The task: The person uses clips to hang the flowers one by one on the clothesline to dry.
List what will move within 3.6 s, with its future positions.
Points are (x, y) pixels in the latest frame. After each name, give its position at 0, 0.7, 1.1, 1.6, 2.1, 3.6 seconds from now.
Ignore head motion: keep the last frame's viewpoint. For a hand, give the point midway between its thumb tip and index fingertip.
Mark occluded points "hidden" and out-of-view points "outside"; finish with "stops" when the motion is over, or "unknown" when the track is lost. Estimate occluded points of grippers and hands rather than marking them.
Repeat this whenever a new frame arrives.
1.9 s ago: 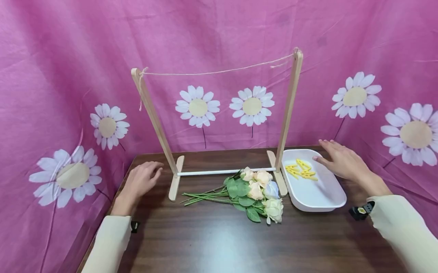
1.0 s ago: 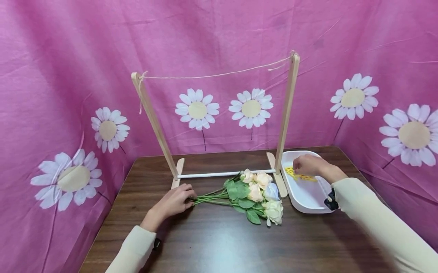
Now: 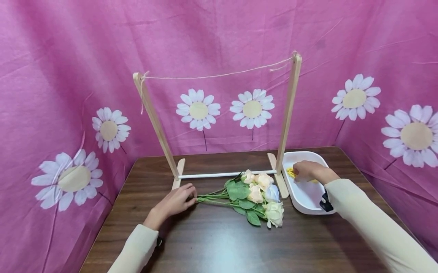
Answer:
cream-white rose: (242, 206) (243, 202) (242, 196) (238, 187) (226, 171) (175, 128)
yellow clothespin: (294, 174) (294, 170) (299, 162) (303, 144) (296, 138) (198, 79)
left hand: (199, 201) (200, 190) (207, 175) (221, 160) (206, 138) (171, 89)
right hand: (304, 181) (305, 174) (308, 165) (312, 146) (303, 137) (204, 70)

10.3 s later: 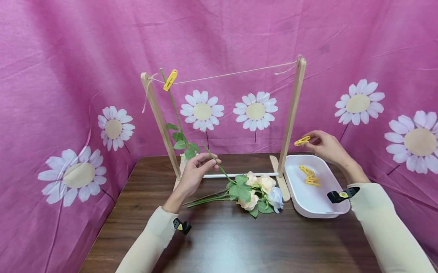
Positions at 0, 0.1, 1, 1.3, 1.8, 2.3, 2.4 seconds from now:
peach rose with green stem: (234, 183) (230, 181) (212, 140) (206, 130) (198, 120) stops
yellow clothespin: (302, 140) (303, 138) (290, 122) (272, 120) (239, 105) (209, 77) (205, 74)
left hand: (221, 160) (221, 157) (212, 113) (206, 102) (199, 89) stops
right hand: (310, 142) (310, 138) (295, 118) (279, 117) (244, 101) (213, 67) (208, 63)

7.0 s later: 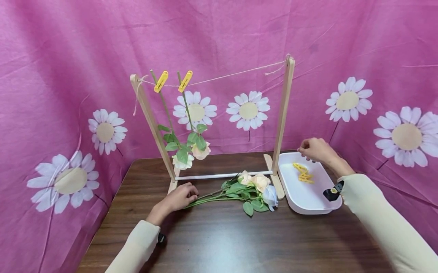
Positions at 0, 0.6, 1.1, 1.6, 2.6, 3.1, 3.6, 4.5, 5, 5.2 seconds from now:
small peach rose with dark stem: (223, 189) (223, 189) (223, 186) (223, 183) (226, 173) (229, 167) (226, 152) (217, 127) (215, 120) (213, 120)
yellow clothespin: (299, 167) (299, 167) (296, 166) (296, 166) (296, 156) (291, 148) (295, 129) (261, 110) (237, 91) (227, 82)
left hand: (200, 197) (201, 198) (200, 195) (193, 192) (205, 164) (223, 159) (226, 143) (222, 114) (220, 108) (219, 106)
right hand: (306, 152) (307, 167) (306, 169) (307, 167) (303, 158) (299, 147) (303, 122) (268, 105) (245, 84) (236, 73)

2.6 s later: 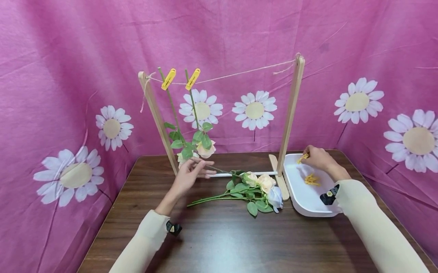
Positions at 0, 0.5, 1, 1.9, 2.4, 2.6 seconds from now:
small peach rose with dark stem: (231, 173) (234, 167) (232, 151) (223, 126) (221, 119) (220, 119)
yellow clothespin: (303, 158) (298, 149) (303, 130) (270, 110) (246, 90) (237, 81)
left hand: (210, 163) (229, 159) (232, 142) (229, 114) (227, 107) (225, 105)
right hand: (310, 160) (306, 149) (311, 123) (277, 105) (253, 83) (245, 72)

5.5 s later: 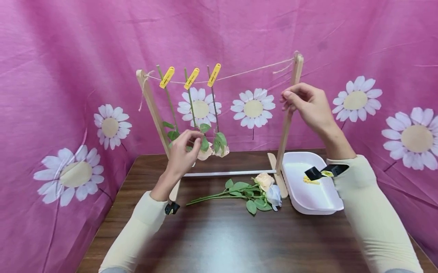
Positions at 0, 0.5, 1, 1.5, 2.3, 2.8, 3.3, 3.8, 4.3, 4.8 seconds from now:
large leafy peach rose: (237, 190) (237, 190) (237, 190) (238, 189) (239, 183) (241, 177) (244, 173) (247, 171) (245, 158) (241, 140)
yellow clothespin: (309, 178) (309, 178) (309, 178) (309, 177) (305, 175) (303, 166) (305, 157) (300, 149) (298, 137) (299, 119)
left hand: (204, 137) (213, 174) (207, 194) (204, 200) (207, 186) (213, 174) (225, 168) (236, 162) (238, 147) (239, 126)
right hand: (288, 92) (308, 118) (314, 159) (319, 176) (315, 176) (313, 170) (308, 160) (305, 149) (306, 134) (307, 117)

